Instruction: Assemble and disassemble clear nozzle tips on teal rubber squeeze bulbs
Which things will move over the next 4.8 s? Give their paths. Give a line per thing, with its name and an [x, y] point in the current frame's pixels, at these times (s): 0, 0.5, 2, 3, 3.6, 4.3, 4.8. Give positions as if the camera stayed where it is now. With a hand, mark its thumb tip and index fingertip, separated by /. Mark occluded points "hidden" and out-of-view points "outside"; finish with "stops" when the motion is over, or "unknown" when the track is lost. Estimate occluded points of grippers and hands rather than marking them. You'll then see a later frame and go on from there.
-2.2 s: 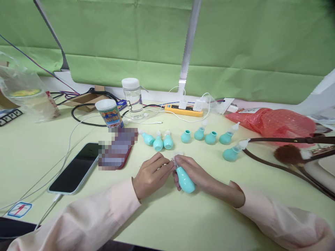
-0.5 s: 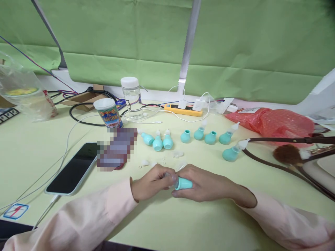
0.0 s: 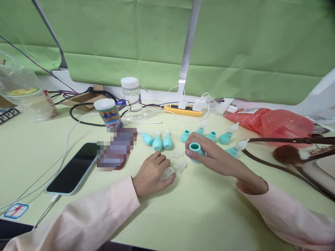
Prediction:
teal rubber squeeze bulb: [196, 151] [199, 143] [196, 141] stops
teal rubber squeeze bulb: [157, 144] [157, 144] [181, 162] [196, 158] [180, 171] [185, 157] [181, 176]
clear nozzle collar: [167, 172] [166, 164] hidden [164, 166] hidden hidden hidden
clear nozzle collar: hidden hidden [184, 147] [185, 153] [168, 169] [176, 156] [167, 172]
translucent pointed nozzle tip: [158, 133] [158, 133] [186, 137] [161, 151] hidden hidden hidden
left hand: [174, 173]/[168, 173] [168, 167]/[168, 161] [171, 174]/[175, 173] [163, 151]/[159, 155] [159, 160]/[164, 155] [162, 162]/[164, 163] [174, 170]/[169, 175]
right hand: [187, 151]/[189, 154] [194, 141]/[197, 140] [178, 155]/[172, 155] [182, 162]/[189, 162] [173, 173]/[164, 163] [180, 159]/[177, 153] [173, 179]/[178, 181]

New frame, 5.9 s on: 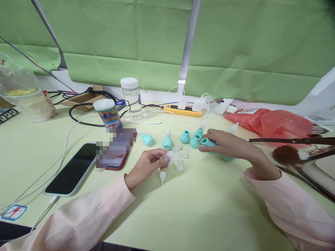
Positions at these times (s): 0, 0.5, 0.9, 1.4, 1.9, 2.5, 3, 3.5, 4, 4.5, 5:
teal rubber squeeze bulb: [208, 143] [210, 149] stops
clear nozzle collar: [166, 159] [168, 158] [173, 165] [180, 165] [179, 166] [180, 169] [180, 169] [184, 158] [206, 141] [192, 163] hidden
left hand: [171, 158]/[170, 162] [170, 158]/[174, 161] [170, 160]/[177, 172] [172, 168]/[176, 161] [171, 171]/[177, 169] [173, 175]/[177, 175] [172, 172]/[177, 173] [167, 165]/[169, 166] [165, 166]/[165, 169] [163, 160]/[164, 161] [170, 162]/[175, 149]
right hand: [201, 149]/[202, 145] [209, 147]/[206, 145] [192, 160]/[186, 148] [176, 173]/[173, 167] [176, 177]/[176, 174] [178, 179]/[177, 177] [178, 178]/[177, 177] [178, 161]/[181, 164] [204, 144]/[201, 143] [195, 163]/[190, 165] [190, 161]/[185, 156]

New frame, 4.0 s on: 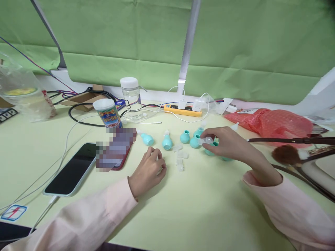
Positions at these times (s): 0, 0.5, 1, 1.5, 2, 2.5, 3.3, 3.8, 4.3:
teal rubber squeeze bulb: [167, 144] [167, 144] [167, 144] [165, 141] [197, 162] [203, 152] [200, 148] [192, 154] [193, 158]
clear nozzle collar: [206, 141] [192, 162] hidden hidden hidden hidden hidden hidden hidden
translucent pointed nozzle tip: [167, 132] [167, 132] [167, 132] [165, 134] [169, 147] [176, 174] [167, 161] hidden hidden
left hand: [165, 166]/[165, 169] [163, 160]/[164, 161] [170, 162]/[175, 148] [169, 154]/[173, 143] [178, 180]/[179, 159] [179, 179]/[181, 178] [169, 165]/[170, 157] [175, 172]/[179, 171] [174, 171]/[178, 171]
right hand: [205, 144]/[201, 143] [195, 163]/[190, 165] [190, 161]/[185, 156] [188, 156]/[183, 151] [184, 163]/[180, 155] [184, 160]/[184, 166] [182, 158]/[185, 161] [175, 164]/[180, 169] [177, 172]/[187, 172]

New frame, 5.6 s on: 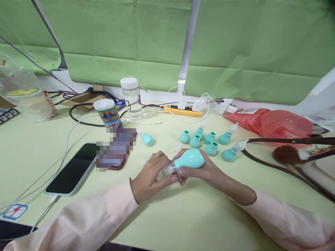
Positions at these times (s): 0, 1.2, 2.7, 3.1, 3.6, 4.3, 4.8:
teal rubber squeeze bulb: [191, 160] [200, 150] [201, 154] [203, 149] stops
teal rubber squeeze bulb: [147, 140] [147, 140] [148, 140] [172, 155] [193, 181] [194, 179] [192, 176]
clear nozzle collar: hidden hidden hidden [174, 140] [179, 176] [177, 167] [176, 163]
translucent pointed nozzle tip: [139, 132] [139, 132] [140, 133] [177, 130] [170, 170] [163, 154] hidden
left hand: [175, 175]/[172, 173] [175, 172]/[171, 170] [151, 146]/[154, 141] [167, 167]/[174, 161] [168, 173]/[166, 168] [164, 150]/[166, 160] [171, 165]/[173, 162]
right hand: [179, 173]/[175, 165] [195, 152]/[192, 149] [198, 146]/[198, 143] [181, 158]/[175, 145] [179, 181]/[185, 183] [179, 178]/[182, 177] [176, 171]/[178, 171]

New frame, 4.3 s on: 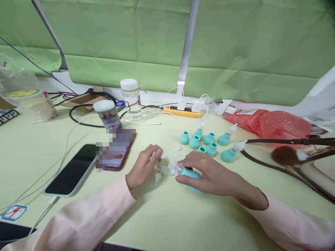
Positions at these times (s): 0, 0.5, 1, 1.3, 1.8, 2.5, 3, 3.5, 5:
teal rubber squeeze bulb: [192, 179] [190, 176] [185, 173] [183, 168] [181, 177] [181, 173] [181, 174] [188, 161] [205, 160]
clear nozzle collar: [176, 168] [175, 163] [175, 161] [173, 162] [172, 162] [172, 160] [172, 161] [179, 147] [164, 166]
left hand: [164, 151]/[165, 160] [170, 165]/[172, 163] [170, 163]/[169, 169] [168, 165]/[166, 167] [166, 169]/[166, 168] [169, 159]/[170, 169] [168, 166]/[168, 169] [163, 162]/[164, 163] [168, 168]/[167, 164]
right hand: [178, 178]/[181, 177] [175, 171]/[177, 171] [173, 168]/[174, 164] [175, 168]/[174, 159] [171, 171]/[171, 171] [171, 167]/[169, 165] [172, 164]/[170, 164] [181, 151]/[180, 157] [198, 168]/[196, 159]

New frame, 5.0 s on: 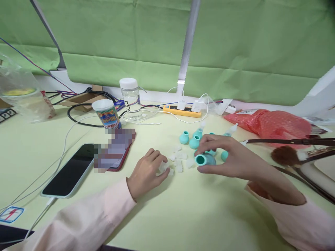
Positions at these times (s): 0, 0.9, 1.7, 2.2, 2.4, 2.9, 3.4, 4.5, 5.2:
teal rubber squeeze bulb: [206, 161] [213, 161] stops
teal rubber squeeze bulb: [227, 135] [227, 135] [224, 139] [197, 157] [170, 175] [166, 184] [169, 199] [169, 188] [169, 195]
clear nozzle collar: hidden hidden [230, 133] [202, 154] [181, 171] [175, 180] [183, 198] [181, 182] [189, 176]
translucent pointed nozzle tip: [233, 128] hidden [234, 128] [213, 148] [190, 169] [183, 177] [178, 173] hidden hidden
left hand: [169, 168]/[168, 165] [167, 167]/[169, 160] [169, 167]/[168, 159] [169, 170]/[170, 158] [176, 188]/[178, 163] [176, 188]/[176, 182] [176, 204]/[178, 198] [182, 195]/[180, 195] [181, 197]/[177, 197]
right hand: [199, 169]/[197, 160] [222, 137]/[220, 130] [234, 132]/[232, 129] unknown

